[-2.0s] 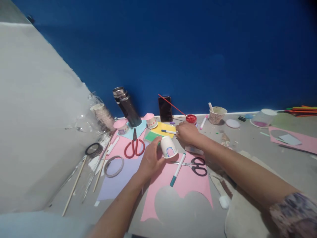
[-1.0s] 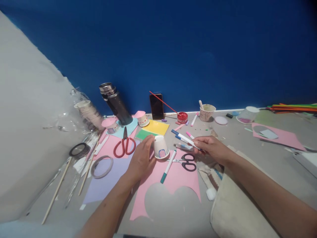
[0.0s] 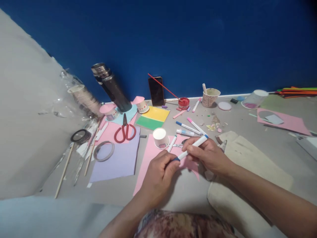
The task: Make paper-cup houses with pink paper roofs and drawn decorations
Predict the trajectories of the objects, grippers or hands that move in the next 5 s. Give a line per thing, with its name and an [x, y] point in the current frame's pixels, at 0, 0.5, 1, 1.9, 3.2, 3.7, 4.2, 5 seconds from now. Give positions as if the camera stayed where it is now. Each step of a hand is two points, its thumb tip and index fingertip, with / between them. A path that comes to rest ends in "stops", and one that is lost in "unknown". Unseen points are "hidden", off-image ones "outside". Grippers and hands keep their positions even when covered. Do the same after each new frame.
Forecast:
white paper cup with drawn door and grass: [160, 138] [160, 138] [160, 138] [162, 126] [174, 147] stops
white marker with blue end: [192, 147] [214, 122] [203, 131] [207, 125] [211, 148] [209, 148] stops
blue marker cap: [176, 159] [150, 159] [171, 162] [181, 180] stops
left hand: [177, 160]/[179, 169] [152, 160]/[156, 166] [158, 154]/[159, 139] [159, 138]/[156, 116] [167, 155]/[173, 132] stops
right hand: [185, 147]/[184, 151] [213, 115]/[212, 123] [200, 125]/[200, 131] [203, 122]/[206, 127] [198, 148]/[196, 144] [197, 149]/[193, 145] stops

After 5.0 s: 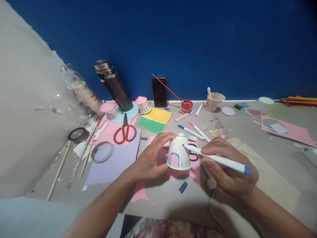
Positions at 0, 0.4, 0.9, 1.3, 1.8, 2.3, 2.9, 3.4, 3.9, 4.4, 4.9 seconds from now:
white marker with blue end: [217, 158] [217, 161] [220, 161] [219, 159] [219, 162] [222, 160] [222, 161] [226, 162] [228, 162] [229, 162] [229, 165]
left hand: [168, 161]/[178, 139] [172, 162]/[178, 138] [170, 161]/[178, 138] [172, 163]/[179, 139] [173, 163]/[180, 140] [172, 164]/[180, 140] [174, 165]/[181, 137] stops
right hand: [204, 156]/[200, 156] [204, 159]/[200, 158] [206, 159]/[203, 158] [204, 158]/[203, 156] [205, 160]/[202, 159] [206, 159]/[204, 158] [207, 159]/[205, 158] [209, 159]/[207, 158] [211, 159]/[208, 159] [211, 159]/[209, 159] [212, 162]/[209, 163]

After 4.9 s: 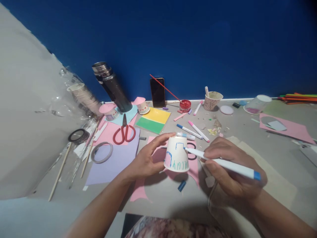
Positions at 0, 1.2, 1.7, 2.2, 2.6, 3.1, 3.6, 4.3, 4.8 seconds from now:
white marker with blue end: [223, 163] [217, 167] [222, 167] [227, 165] [224, 165] [224, 166] [225, 165] [226, 166] [219, 167]
right hand: [207, 160]/[204, 161] [202, 165]/[196, 171] [205, 162]/[201, 166] [209, 161]/[206, 163] [208, 161]/[204, 167] [207, 163]/[203, 168] [209, 161]/[204, 163] [207, 162]/[203, 165] [203, 163]/[199, 169]

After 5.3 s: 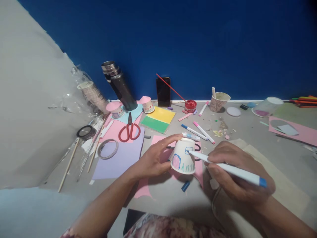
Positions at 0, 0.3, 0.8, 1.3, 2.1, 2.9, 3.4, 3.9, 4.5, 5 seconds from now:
white paper cup with drawn door and grass: [183, 156] [182, 155] [183, 155] [183, 156] [183, 156] [182, 154] [178, 140] [187, 143] [203, 159] [174, 141]
white marker with blue end: [227, 167] [230, 166] [236, 166] [232, 167] [229, 168] [230, 162] [216, 156] [220, 147] [218, 144] [239, 135]
left hand: [176, 164]/[183, 138] [175, 164]/[183, 136] [177, 165]/[182, 136] [176, 165]/[183, 138] [176, 164]/[183, 137] [171, 164]/[182, 137] [179, 160]/[168, 132] [187, 169]/[175, 135] [180, 157]/[213, 154] [171, 154]/[173, 126]
right hand: [211, 163]/[206, 166] [213, 161]/[209, 163] [217, 161]/[213, 165] [214, 162]/[210, 164] [212, 164]/[207, 168] [211, 155]/[207, 149] [199, 152]/[204, 146] [204, 144]/[208, 140] [207, 152]/[205, 144] [224, 131]/[219, 134]

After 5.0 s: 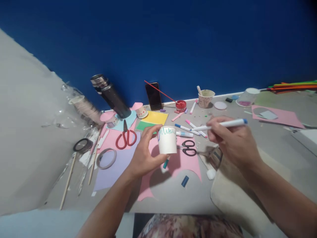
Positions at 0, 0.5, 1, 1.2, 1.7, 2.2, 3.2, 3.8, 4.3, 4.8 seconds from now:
white paper cup with drawn door and grass: [167, 140] [170, 143] [170, 147] stops
white marker with blue end: [220, 125] [202, 145] [197, 153] [196, 154] [197, 154] [196, 154] [195, 158] [196, 155] [199, 154] [202, 153]
left hand: [166, 153]/[164, 126] [173, 153]/[169, 131] [177, 157]/[171, 130] [178, 158]/[171, 131] [176, 158]/[171, 132] [177, 159]/[172, 133] [177, 158]/[172, 132] [180, 160]/[173, 134] [178, 160]/[172, 133] [176, 159]/[170, 131]
right hand: [208, 124]/[204, 127] [195, 145]/[194, 146] [189, 153]/[187, 155] [189, 154]/[186, 156] [189, 154]/[186, 155] [188, 155]/[186, 156] [188, 158]/[185, 161] [189, 156]/[186, 158] [191, 154]/[189, 156] [193, 153]/[190, 154]

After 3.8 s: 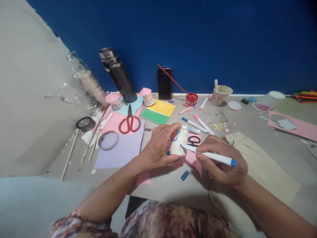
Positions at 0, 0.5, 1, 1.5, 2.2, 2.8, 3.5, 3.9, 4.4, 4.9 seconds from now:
white marker with blue end: [209, 154] [213, 153] [216, 152] [215, 156] [210, 162] [216, 159] [211, 159] [214, 157] stops
left hand: [185, 155]/[183, 127] [183, 154]/[183, 125] [182, 154]/[180, 123] [181, 153]/[179, 123] [183, 155]/[181, 124] [182, 155]/[178, 122] [184, 154]/[182, 125] [183, 155]/[181, 124] [182, 155]/[179, 123] [185, 156]/[182, 125]
right hand: [199, 153]/[197, 155] [203, 152]/[200, 153] [204, 151]/[202, 152] [204, 154]/[202, 158] [198, 160]/[197, 165] [203, 156]/[202, 161] [199, 157]/[197, 159] [202, 155]/[200, 158] [205, 153]/[203, 158] [203, 154]/[201, 157]

